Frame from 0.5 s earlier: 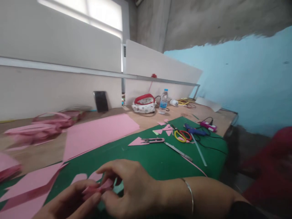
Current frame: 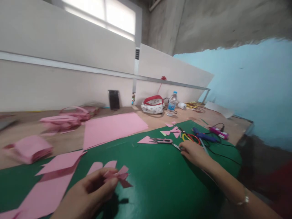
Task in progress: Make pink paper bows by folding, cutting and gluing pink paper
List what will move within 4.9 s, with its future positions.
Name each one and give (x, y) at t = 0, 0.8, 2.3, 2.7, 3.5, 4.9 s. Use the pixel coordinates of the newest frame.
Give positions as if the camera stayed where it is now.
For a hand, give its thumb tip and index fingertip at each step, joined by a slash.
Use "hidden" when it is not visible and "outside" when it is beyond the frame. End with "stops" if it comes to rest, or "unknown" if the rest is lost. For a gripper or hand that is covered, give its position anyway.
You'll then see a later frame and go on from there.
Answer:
small pink paper bow: (119, 176) (116, 180) (114, 181) (115, 182) (114, 183) (117, 182)
slim metal craft knife: (180, 149) (149, 163) (131, 170) (131, 173) (130, 173) (135, 177)
left hand: (119, 174)/(119, 175) (121, 177)/(116, 182) (121, 180)/(112, 186) (121, 181)/(114, 180) (121, 183)/(114, 186) (123, 180)/(117, 186)
right hand: (184, 151)/(181, 151) (159, 161)/(149, 165) (134, 167)/(148, 168) (133, 170)/(148, 169) (133, 169)/(148, 169) (137, 173)/(154, 177)

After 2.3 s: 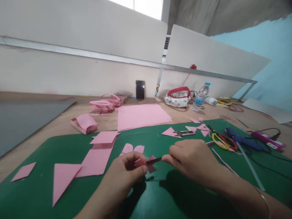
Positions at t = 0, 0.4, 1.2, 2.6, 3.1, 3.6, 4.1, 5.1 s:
small pink paper bow: (147, 164) (147, 165) (147, 166) (150, 167) (148, 169) (151, 174) (153, 176) (154, 174)
slim metal craft knife: (162, 159) (162, 161) (161, 161) (167, 167) (167, 159) (162, 173) (164, 173) (161, 169)
left hand: (154, 166)/(145, 168) (153, 166)/(146, 163) (154, 168)/(146, 168) (157, 166)/(150, 170) (155, 166)/(153, 173) (163, 171)/(155, 181) (167, 176)/(158, 186) (163, 170)/(155, 178)
right hand: (164, 156)/(178, 161) (163, 158)/(177, 162) (163, 158)/(177, 162) (169, 163)/(185, 171) (167, 161)/(178, 164) (161, 177)/(174, 176) (163, 178)/(176, 176) (161, 173)/(170, 176)

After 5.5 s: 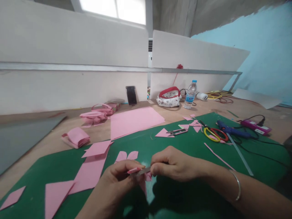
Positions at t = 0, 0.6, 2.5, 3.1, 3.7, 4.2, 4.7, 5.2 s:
slim metal craft knife: (149, 170) (146, 166) (147, 162) (157, 133) (154, 151) (150, 153) (149, 151) (156, 144)
left hand: (148, 171)/(143, 177) (147, 169)/(142, 170) (150, 169)/(143, 163) (150, 175)/(144, 149) (151, 168)/(136, 144) (153, 171)/(143, 151) (148, 165)/(141, 151) (146, 163)/(140, 151)
right hand: (150, 173)/(153, 181) (148, 169)/(152, 180) (149, 163)/(150, 171) (159, 135)/(157, 147) (152, 172)/(146, 158) (154, 171)/(147, 162) (152, 168)/(146, 162) (152, 162)/(148, 151)

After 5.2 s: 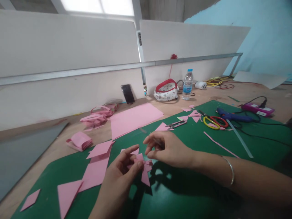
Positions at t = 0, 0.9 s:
small pink paper bow: (144, 167) (148, 171)
slim metal craft knife: (153, 139) (156, 129)
left hand: (144, 157)/(139, 147) (151, 164)/(142, 150)
right hand: (149, 156)/(145, 146) (157, 141)/(151, 140)

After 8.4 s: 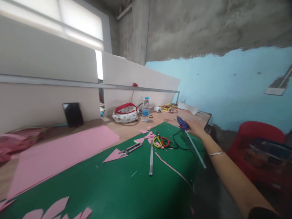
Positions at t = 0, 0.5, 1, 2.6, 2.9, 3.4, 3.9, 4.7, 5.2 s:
blue hot glue gun: (183, 124) (159, 130) (163, 130) stops
small pink paper bow: hidden hidden outside (72, 199) (64, 204) (84, 175) (66, 192) hidden hidden
folded pink paper pouch: hidden outside outside outside (17, 163) (48, 162) (64, 173) (73, 177) (74, 177)
right hand: (184, 126)/(184, 122) (149, 129)/(148, 126) unknown

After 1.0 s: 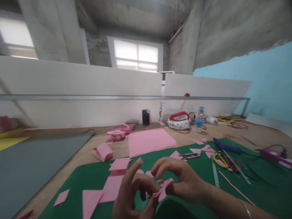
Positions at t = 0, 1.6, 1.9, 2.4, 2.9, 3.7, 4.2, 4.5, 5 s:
small pink paper bow: (162, 189) (167, 170) (170, 170) (174, 158) (163, 164) hidden hidden hidden hidden
folded pink paper pouch: (103, 152) (106, 148) (140, 138) (154, 142) (158, 152) (161, 157) stops
right hand: (163, 197)/(158, 182) (164, 175)/(168, 176) (172, 184)/(171, 173) (174, 165)/(177, 162) (166, 168)/(166, 168) (166, 166)/(168, 167) (166, 165)/(167, 166) (166, 165)/(169, 167) (166, 164)/(168, 162)

